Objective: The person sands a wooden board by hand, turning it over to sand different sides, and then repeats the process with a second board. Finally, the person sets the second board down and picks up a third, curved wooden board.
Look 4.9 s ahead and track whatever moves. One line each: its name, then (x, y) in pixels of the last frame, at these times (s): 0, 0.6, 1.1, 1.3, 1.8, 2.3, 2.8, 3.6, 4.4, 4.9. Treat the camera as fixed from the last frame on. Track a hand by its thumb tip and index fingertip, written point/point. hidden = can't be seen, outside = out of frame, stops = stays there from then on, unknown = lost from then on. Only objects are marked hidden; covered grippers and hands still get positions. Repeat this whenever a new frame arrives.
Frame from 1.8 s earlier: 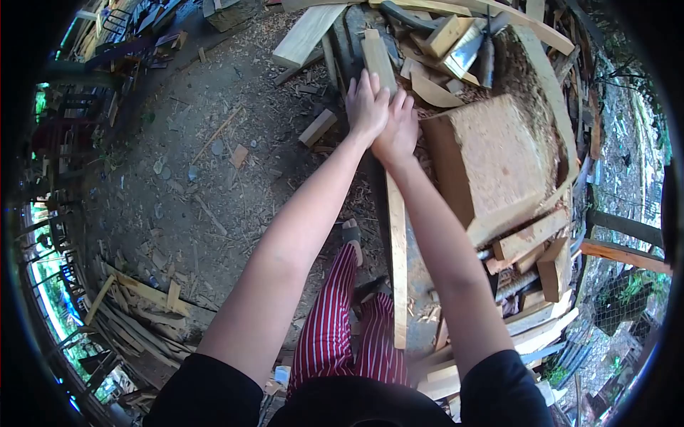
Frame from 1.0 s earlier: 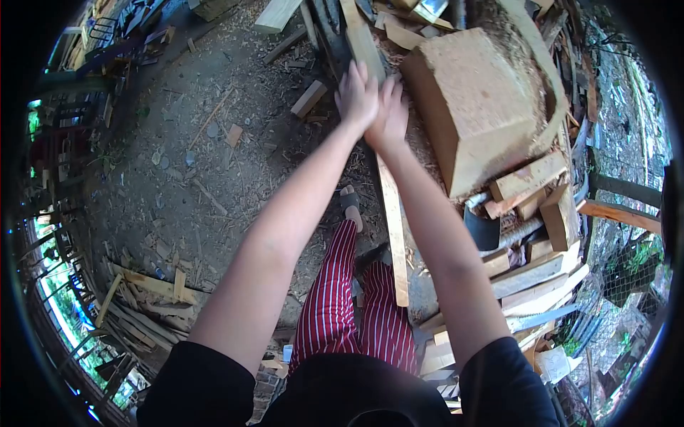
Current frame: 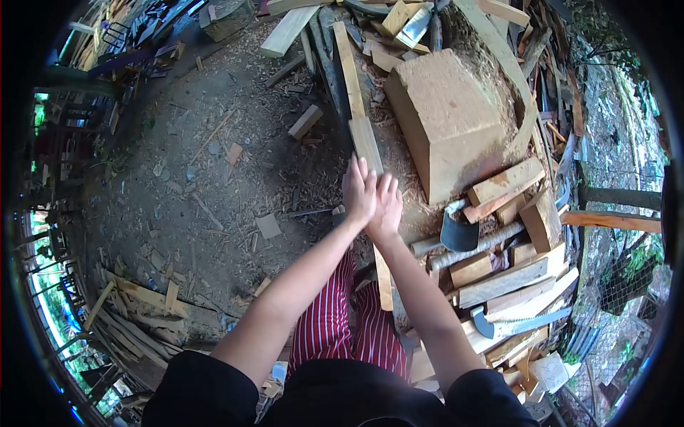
short wooden sanding block: (371, 167) (345, 32) (349, 74) (361, 151) (377, 258) (353, 77) (349, 28) (397, 271) (447, 310) (446, 311)
long narrow wooden board: (367, 158) (367, 158) (367, 158) (367, 158) (367, 158) (367, 158) (367, 158) (367, 158) (385, 172) (375, 172)
left hand: (371, 172)/(351, 155) (343, 33)/(333, 28) (351, 77)/(341, 69) (362, 156)/(346, 141) (382, 266)/(361, 247) (356, 80)/(338, 71) (346, 26)/(336, 21) (383, 264)/(369, 248) (407, 302)/(399, 284) (388, 274)/(379, 265)
right hand: (366, 194)/(373, 175) (337, 53)/(339, 35) (344, 100)/(349, 81) (357, 181)/(362, 160) (375, 280)/(382, 261) (348, 105)/(352, 83) (338, 48)/(344, 34) (387, 296)/(398, 269) (428, 325)/(455, 309) (428, 327)/(453, 310)

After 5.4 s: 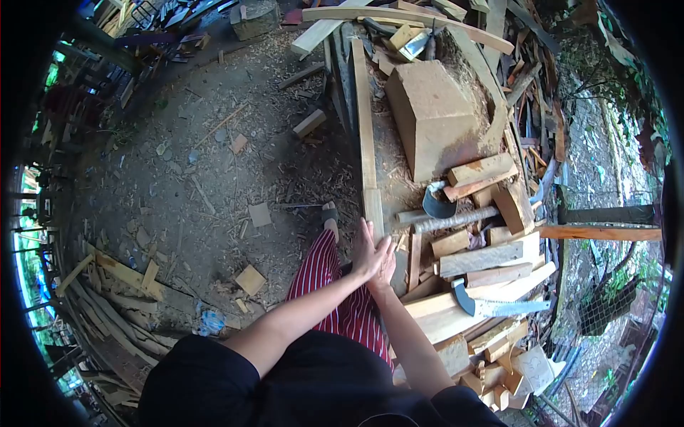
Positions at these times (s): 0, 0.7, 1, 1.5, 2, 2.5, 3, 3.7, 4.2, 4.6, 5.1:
short wooden sanding block: (375, 231) (361, 89) (359, 46) (364, 87) (369, 234) (365, 136) (356, 43) (370, 143) (374, 224) (368, 110) (360, 39)
left hand: (389, 238)/(359, 217) (362, 92)/(352, 86) (365, 41)/(349, 36) (366, 91)/(352, 82) (375, 245)/(359, 229) (369, 143)/(357, 132) (355, 44)/(346, 36) (371, 149)/(356, 133) (379, 232)/(359, 211) (369, 117)/(356, 103) (357, 37)/(348, 29)
right hand: (367, 251)/(374, 231) (356, 108)/(361, 96) (350, 58)/(357, 49) (359, 107)/(363, 96) (366, 252)/(367, 227) (362, 158)/(362, 131) (350, 57)/(354, 50) (365, 165)/(371, 153) (369, 245)/(375, 233) (363, 130)/(369, 121) (351, 51)/(357, 44)

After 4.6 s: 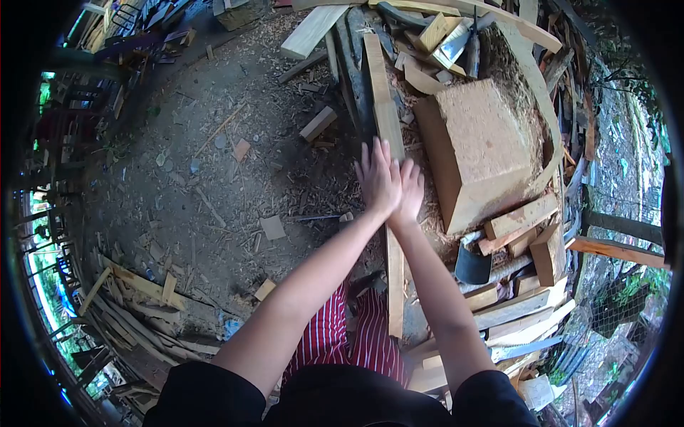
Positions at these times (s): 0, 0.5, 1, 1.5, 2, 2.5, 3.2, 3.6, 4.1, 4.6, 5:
short wooden sanding block: (394, 149) (376, 33) (392, 124) (393, 306) (392, 161) (380, 35) (399, 222) (396, 302) (391, 134) (381, 39) (389, 125)
left hand: (396, 161)/(377, 138) (372, 32)/(357, 19) (394, 132)/(372, 106) (394, 318)/(379, 298) (394, 171)/(374, 143) (377, 30)/(359, 18) (400, 241)/(385, 214) (404, 313)/(383, 291) (393, 146)/(374, 122) (379, 40)/(359, 25) (390, 134)/(372, 111)
right hand: (388, 178)/(395, 164) (365, 52)/(371, 40) (383, 152)/(392, 136) (388, 322)/(394, 311) (386, 190)/(394, 175) (369, 58)/(374, 42) (390, 249)/(398, 233) (391, 315)/(396, 297) (384, 164)/(387, 130) (370, 61)/(374, 40) (383, 152)/(388, 136)

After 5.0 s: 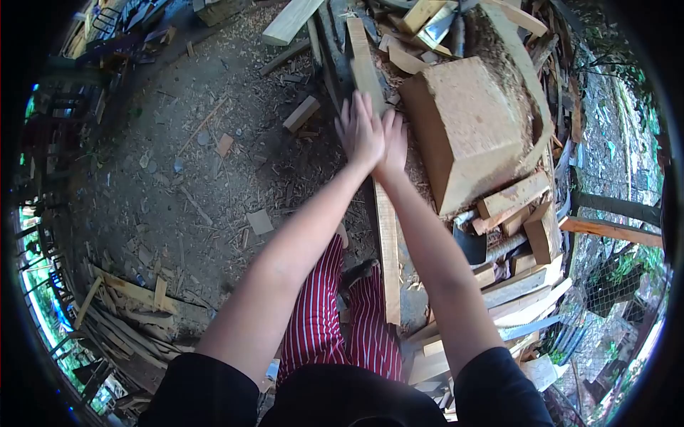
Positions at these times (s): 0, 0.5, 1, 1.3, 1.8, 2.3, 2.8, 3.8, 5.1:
short wooden sanding block: (375, 105) (394, 282) (386, 165) (366, 55) (363, 21) (390, 197) (431, 322) (460, 319) (374, 65)
long narrow wooden board: (381, 173) (381, 173) (381, 173) (381, 173) (381, 173) (381, 173) (380, 167) (389, 166) (383, 157)
left hand: (377, 114)/(358, 92) (401, 296)/(378, 273) (389, 178)/(366, 152) (366, 61)/(339, 43) (359, 23)/(337, 9) (392, 214)/(373, 189) (401, 289)/(377, 268) (409, 282)/(399, 265) (377, 68)/(357, 54)
right hand: (370, 133)/(374, 116) (391, 297)/(393, 279) (381, 195)/(385, 170) (359, 77)/(358, 49) (352, 41)/(355, 21) (385, 223)/(387, 198) (417, 337)/(442, 322) (442, 332)/(472, 320) (364, 87)/(369, 65)

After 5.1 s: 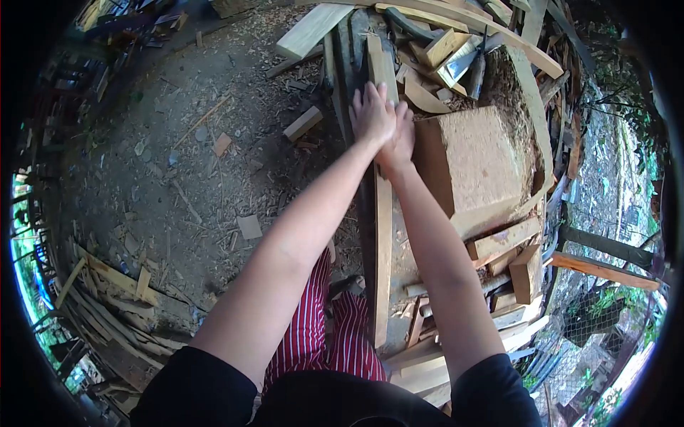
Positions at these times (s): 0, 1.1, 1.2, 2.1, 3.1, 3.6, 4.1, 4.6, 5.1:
short wooden sanding block: (389, 98) (389, 265) (388, 297) (385, 94) (390, 222) (385, 308) (387, 134) (377, 28) (385, 112)
left hand: (391, 101)/(373, 82) (389, 279)/(374, 255) (388, 311)/(375, 291) (386, 101)/(366, 76) (390, 234)/(373, 206) (387, 319)/(371, 298) (391, 144)/(368, 120) (375, 31)/(361, 20) (384, 116)/(367, 94)
right hand: (375, 120)/(384, 98) (378, 285)/(386, 272) (377, 314)/(386, 302) (375, 124)/(384, 110) (379, 247)/(388, 231) (377, 324)/(383, 310) (383, 165)/(384, 134) (369, 53)/(373, 31) (376, 139)/(380, 122)

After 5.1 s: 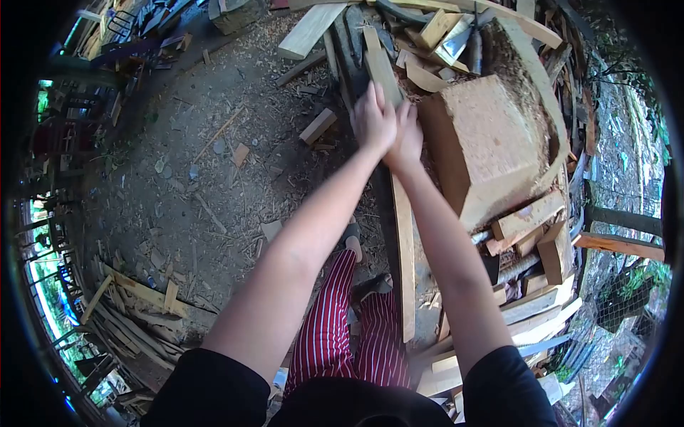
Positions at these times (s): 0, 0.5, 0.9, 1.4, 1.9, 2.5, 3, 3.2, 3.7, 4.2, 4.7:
short wooden sanding block: (389, 96) (413, 297) (408, 266) (387, 78) (372, 27) (405, 202) (408, 307) (407, 249) (381, 63) (381, 43) (408, 236)
left hand: (389, 100)/(370, 81) (416, 311)/(398, 291) (410, 278)/(391, 257) (388, 84)/(367, 68) (370, 26)/(363, 25) (406, 214)/(386, 190) (412, 317)/(390, 298) (408, 263)/(388, 243) (384, 68)/(366, 56) (373, 38)/(365, 35) (410, 251)/(390, 228)
right hand: (384, 123)/(386, 106) (404, 317)/(412, 302) (404, 291)/(410, 276) (383, 104)/(385, 87) (362, 50)/(369, 33) (399, 230)/(404, 210) (402, 323)/(406, 306) (402, 278)/(407, 260) (376, 87)/(371, 59) (370, 64)/(376, 49) (402, 263)/(409, 247)

